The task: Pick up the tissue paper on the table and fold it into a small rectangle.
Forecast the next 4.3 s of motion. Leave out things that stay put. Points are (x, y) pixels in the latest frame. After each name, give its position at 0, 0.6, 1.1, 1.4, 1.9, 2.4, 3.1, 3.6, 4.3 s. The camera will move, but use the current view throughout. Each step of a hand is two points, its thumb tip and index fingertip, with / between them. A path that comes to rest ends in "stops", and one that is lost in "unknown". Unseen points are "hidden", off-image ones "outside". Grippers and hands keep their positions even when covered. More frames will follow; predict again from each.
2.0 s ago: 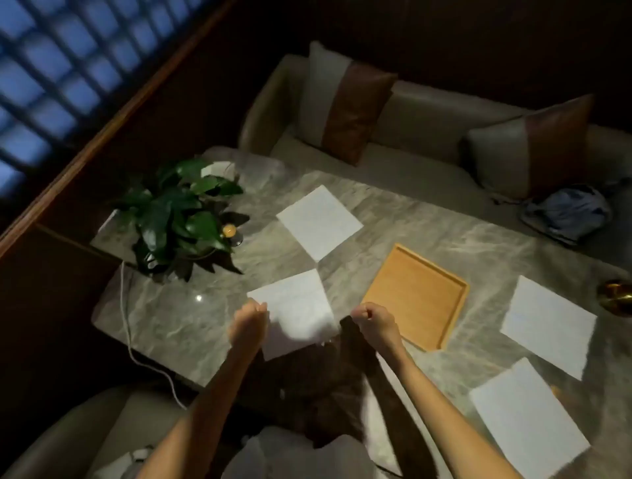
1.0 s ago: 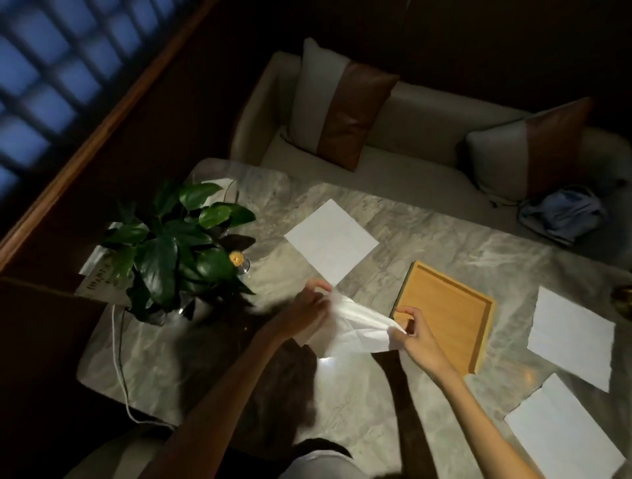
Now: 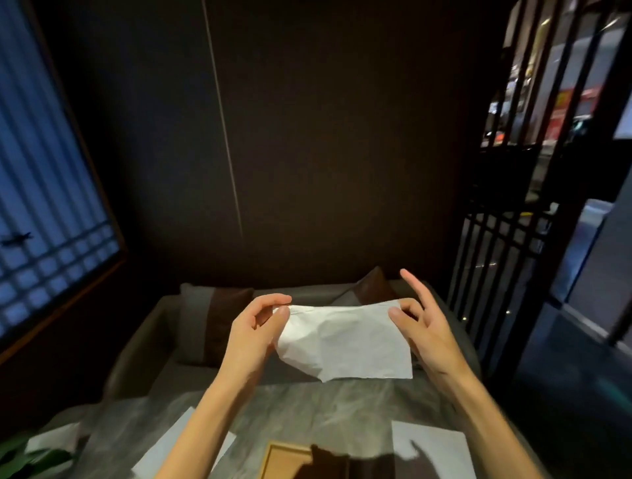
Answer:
white tissue paper: (346, 342) (343, 309) (332, 328) (332, 329) (344, 351) (329, 327) (322, 336) (338, 334) (334, 324)
left hand: (286, 308)/(289, 300) (278, 295)/(254, 246) (252, 300)/(264, 298) (256, 292)/(258, 286) (326, 329)/(324, 291) (301, 295)/(316, 298) (302, 300)/(309, 298) (312, 321)/(296, 275) (315, 316)/(322, 308)
right hand: (387, 311)/(403, 271) (396, 308)/(406, 254) (398, 304)/(387, 309) (396, 304)/(384, 305) (338, 301)/(320, 255) (349, 315)/(370, 273) (350, 304)/(346, 290) (360, 289)/(355, 277) (357, 325)/(348, 303)

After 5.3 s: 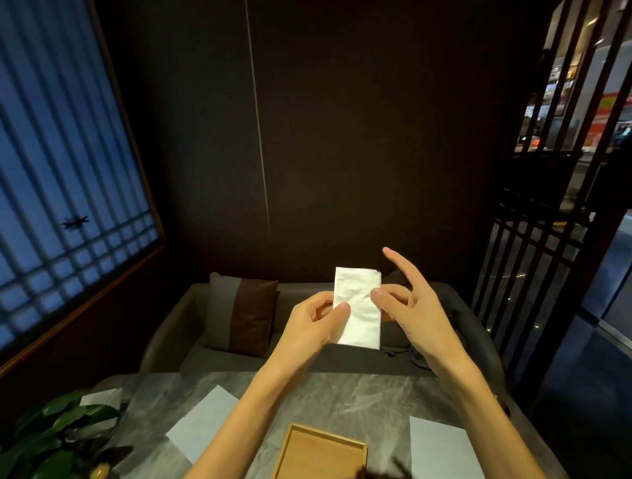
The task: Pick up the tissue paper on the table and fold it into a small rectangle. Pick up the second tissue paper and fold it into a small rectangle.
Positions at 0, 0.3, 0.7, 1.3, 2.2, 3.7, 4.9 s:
white tissue paper: (357, 307) (337, 319) (254, 390) outside hidden hidden hidden
white tissue paper: (204, 423) (204, 423) (204, 423) (204, 423) (204, 423) (175, 307) (385, 337)
left hand: (354, 301)/(361, 292) (323, 306)/(329, 293) (238, 392)/(234, 369) outside (200, 478)/outside (188, 302)/(212, 313) (316, 292)/(324, 290)
right hand: (371, 290)/(382, 249) (358, 304)/(361, 269) (274, 384)/(266, 359) outside outside (247, 323)/(258, 303) (421, 305)/(420, 293)

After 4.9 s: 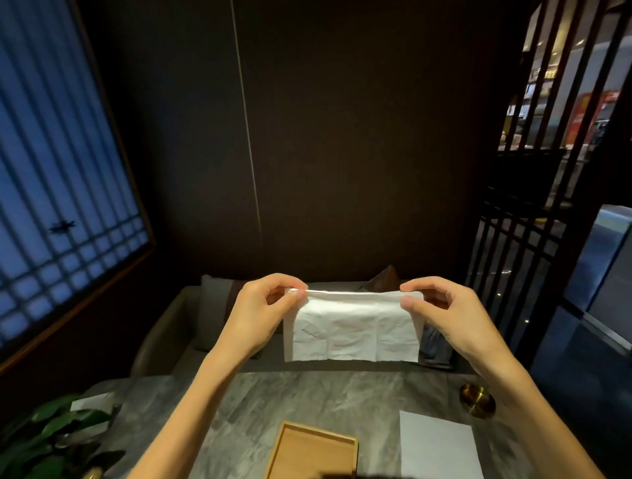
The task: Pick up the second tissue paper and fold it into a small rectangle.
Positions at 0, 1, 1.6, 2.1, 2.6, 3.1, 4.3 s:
white tissue paper: (354, 326) (383, 356) (378, 356) (370, 339) (378, 340) (378, 341) (363, 349)
left hand: (302, 290)/(309, 288) (383, 331)/(384, 332) (358, 322)/(341, 280) (346, 308)/(349, 307) (348, 321)/(340, 293) (357, 338)/(363, 316) (346, 363)/(331, 333)
right hand: (401, 300)/(400, 288) (366, 302)/(359, 303) (393, 316)/(396, 298) (395, 309)/(392, 307) (393, 325)/(392, 295) (387, 342)/(382, 327) (361, 347)/(388, 289)

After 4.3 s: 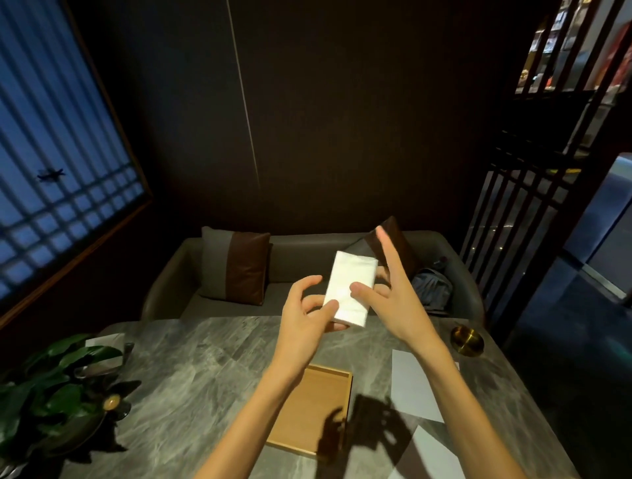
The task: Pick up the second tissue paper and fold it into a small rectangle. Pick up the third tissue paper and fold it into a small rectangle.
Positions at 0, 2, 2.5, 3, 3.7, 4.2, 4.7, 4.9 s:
white tissue paper: (351, 287) outside outside outside outside hidden hidden hidden
white tissue paper: (427, 458) (427, 458) (427, 458) (477, 400) (309, 336) (245, 286) (233, 259) (224, 253)
left hand: (335, 302)/(321, 275) outside outside outside (253, 294)/(278, 293) (204, 268)/(213, 260) (153, 238)/(155, 230) (149, 233)/(141, 233)

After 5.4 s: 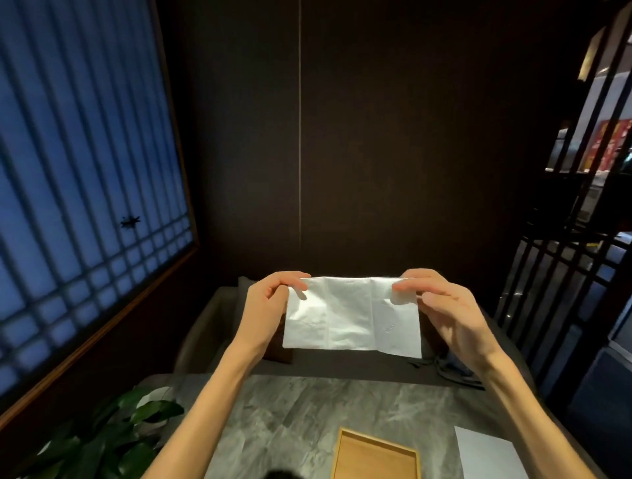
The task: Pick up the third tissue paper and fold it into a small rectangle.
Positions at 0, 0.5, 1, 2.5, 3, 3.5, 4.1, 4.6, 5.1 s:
white tissue paper: (353, 315) (365, 316) (344, 317) (362, 308) (351, 309) (353, 319) (353, 458) outside outside
left hand: (284, 292)/(304, 296) (345, 307)/(354, 309) (322, 285)/(329, 307) (326, 290)/(338, 288) (335, 305)/(335, 292) (344, 297)/(349, 312) (337, 461)/(341, 465) outside outside
right hand: (416, 295)/(395, 293) (341, 278)/(318, 258) (361, 293)/(353, 294) (374, 296)/(373, 301) (362, 300)/(368, 275) (360, 311)/(367, 282) (372, 463)/(374, 440) outside outside

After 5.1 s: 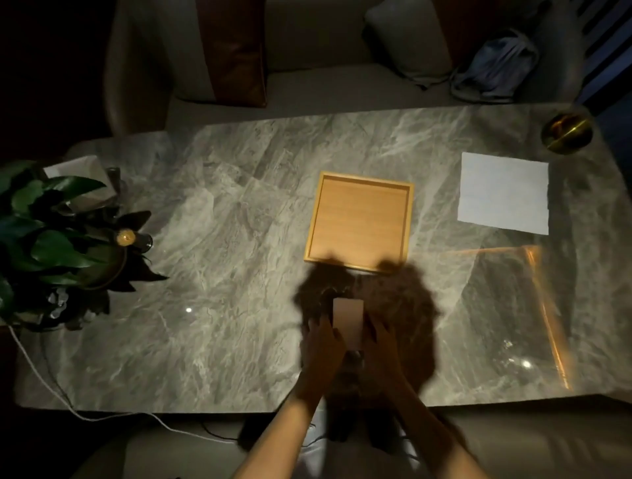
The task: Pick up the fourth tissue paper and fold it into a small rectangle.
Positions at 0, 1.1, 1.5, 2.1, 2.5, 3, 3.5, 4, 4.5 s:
white tissue paper: (504, 193) (593, 161) (610, 79) (241, 38) hidden hidden hidden hidden hidden
left hand: (332, 330)/(329, 317) (484, 208)/(483, 212) (453, 122)/(462, 115) outside unknown
right hand: (368, 330)/(371, 317) (535, 226)/(535, 232) (534, 123)/(515, 109) outside unknown

